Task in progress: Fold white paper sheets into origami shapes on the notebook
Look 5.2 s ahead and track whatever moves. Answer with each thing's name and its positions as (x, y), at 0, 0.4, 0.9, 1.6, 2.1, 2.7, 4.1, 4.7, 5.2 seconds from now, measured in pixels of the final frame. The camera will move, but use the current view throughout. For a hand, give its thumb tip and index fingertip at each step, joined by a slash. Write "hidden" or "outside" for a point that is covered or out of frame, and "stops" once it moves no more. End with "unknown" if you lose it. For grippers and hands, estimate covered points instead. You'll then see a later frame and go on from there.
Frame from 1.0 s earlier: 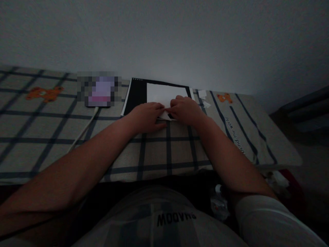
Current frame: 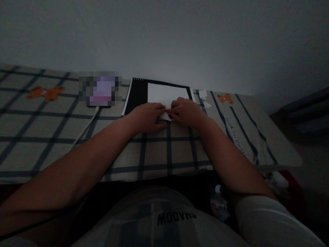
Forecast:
left hand: (166, 125)/(167, 111) (166, 125)/(165, 110) (167, 124)/(165, 111) (164, 116)/(162, 109) (162, 113)/(163, 109) (162, 114)/(163, 109) (159, 112)/(160, 108) stops
right hand: (169, 112)/(168, 114) (176, 113)/(177, 117) (177, 108)/(171, 103) (173, 112)/(169, 113) (170, 114)/(165, 112) (173, 111)/(167, 103) (173, 112)/(168, 109) (174, 110)/(167, 107) (174, 111)/(167, 106)

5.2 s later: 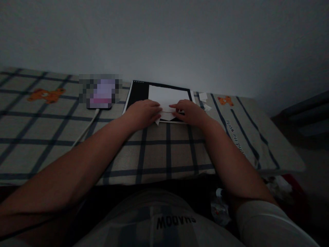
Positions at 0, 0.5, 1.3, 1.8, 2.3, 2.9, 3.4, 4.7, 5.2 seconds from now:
left hand: (159, 115)/(161, 112) (160, 114)/(162, 111) (160, 115)/(163, 111) (158, 116)/(163, 114) (158, 116)/(163, 114) (159, 116)/(163, 117) (158, 117)/(166, 114) stops
right hand: (174, 114)/(167, 108) (175, 109)/(167, 105) (174, 111)/(172, 113) (174, 115)/(170, 113) (173, 115)/(170, 114) (173, 111)/(170, 112) (173, 111)/(175, 115) (173, 117)/(170, 119) (175, 116)/(177, 120)

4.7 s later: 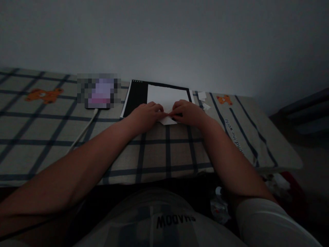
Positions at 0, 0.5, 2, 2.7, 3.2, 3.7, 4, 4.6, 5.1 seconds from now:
folded white origami pinwheel: (168, 119) (169, 117) (167, 119) (168, 115) (166, 116) (166, 106) (167, 100) (164, 101) (165, 99)
left hand: (156, 118)/(166, 116) (157, 117)/(166, 115) (157, 117)/(165, 116) (160, 118)/(162, 119) (159, 116)/(158, 118) (159, 108)/(158, 96) (162, 104)/(163, 103) (165, 105)/(160, 106) (155, 100)/(148, 94)
right hand: (172, 117)/(169, 119) (174, 115)/(176, 119) (174, 120)/(167, 124) (177, 111)/(170, 111) (174, 114)/(174, 114) (176, 105)/(174, 104) (174, 98)/(173, 97) (169, 100)/(174, 109) (174, 93)/(176, 105)

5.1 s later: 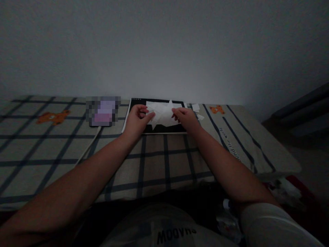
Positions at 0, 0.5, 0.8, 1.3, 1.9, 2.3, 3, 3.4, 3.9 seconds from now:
folded white origami pinwheel: (162, 114) (167, 118) (163, 123) (171, 116) (193, 120) (203, 118) (208, 117) (210, 111) (213, 111)
left hand: (153, 115)/(147, 110) (162, 127)/(164, 122) (162, 119)/(160, 112) (167, 108)/(162, 112) (191, 116)/(185, 120) (201, 115)/(197, 118) (203, 142)/(205, 143) (203, 143)/(204, 144) (198, 135)/(200, 135)
right hand: (170, 108)/(173, 118) (169, 113)/(172, 121) (166, 115)/(169, 120) (185, 100)/(180, 114) (201, 115)/(196, 124) (204, 122)/(204, 120) (212, 122)/(208, 119) (201, 118)/(205, 112) (201, 115)/(196, 106)

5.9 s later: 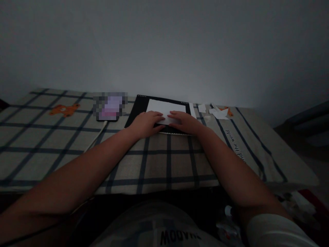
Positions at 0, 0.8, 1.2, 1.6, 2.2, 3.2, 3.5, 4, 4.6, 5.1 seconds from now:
left hand: (164, 126)/(164, 119) (160, 127)/(161, 119) (159, 125)/(159, 116) (159, 124)/(158, 116) (159, 119)/(161, 121) (155, 116)/(154, 108) (157, 116)/(155, 120) (159, 123)/(160, 116) (158, 124)/(156, 112) (159, 124)/(156, 113)
right hand: (170, 124)/(166, 116) (174, 128)/(168, 119) (170, 133)/(165, 120) (170, 136)/(164, 123) (170, 124)/(171, 128) (166, 131)/(164, 129) (168, 126)/(164, 124) (178, 109)/(178, 105) (180, 110)/(183, 104) (183, 107)/(182, 103)

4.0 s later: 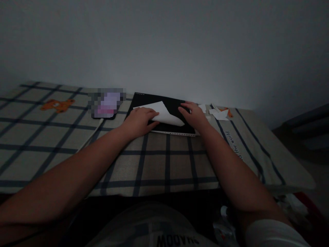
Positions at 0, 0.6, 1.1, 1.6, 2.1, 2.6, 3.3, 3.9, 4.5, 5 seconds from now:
left hand: (158, 122)/(159, 115) (157, 124)/(155, 111) (158, 123)/(155, 112) (156, 123)/(156, 110) (153, 117)/(151, 101) (157, 118)/(154, 106) (161, 126)/(163, 111) (165, 130)/(168, 120) (163, 128)/(166, 121) (158, 122)/(159, 117)
right hand: (178, 109)/(178, 105) (180, 109)/(184, 104) (183, 106)/(182, 102) (173, 115)/(171, 112) (175, 110)/(170, 105) (172, 115)/(176, 119) (170, 120)/(166, 114) (174, 116)/(170, 114) (178, 115)/(174, 112) (173, 118)/(168, 115)

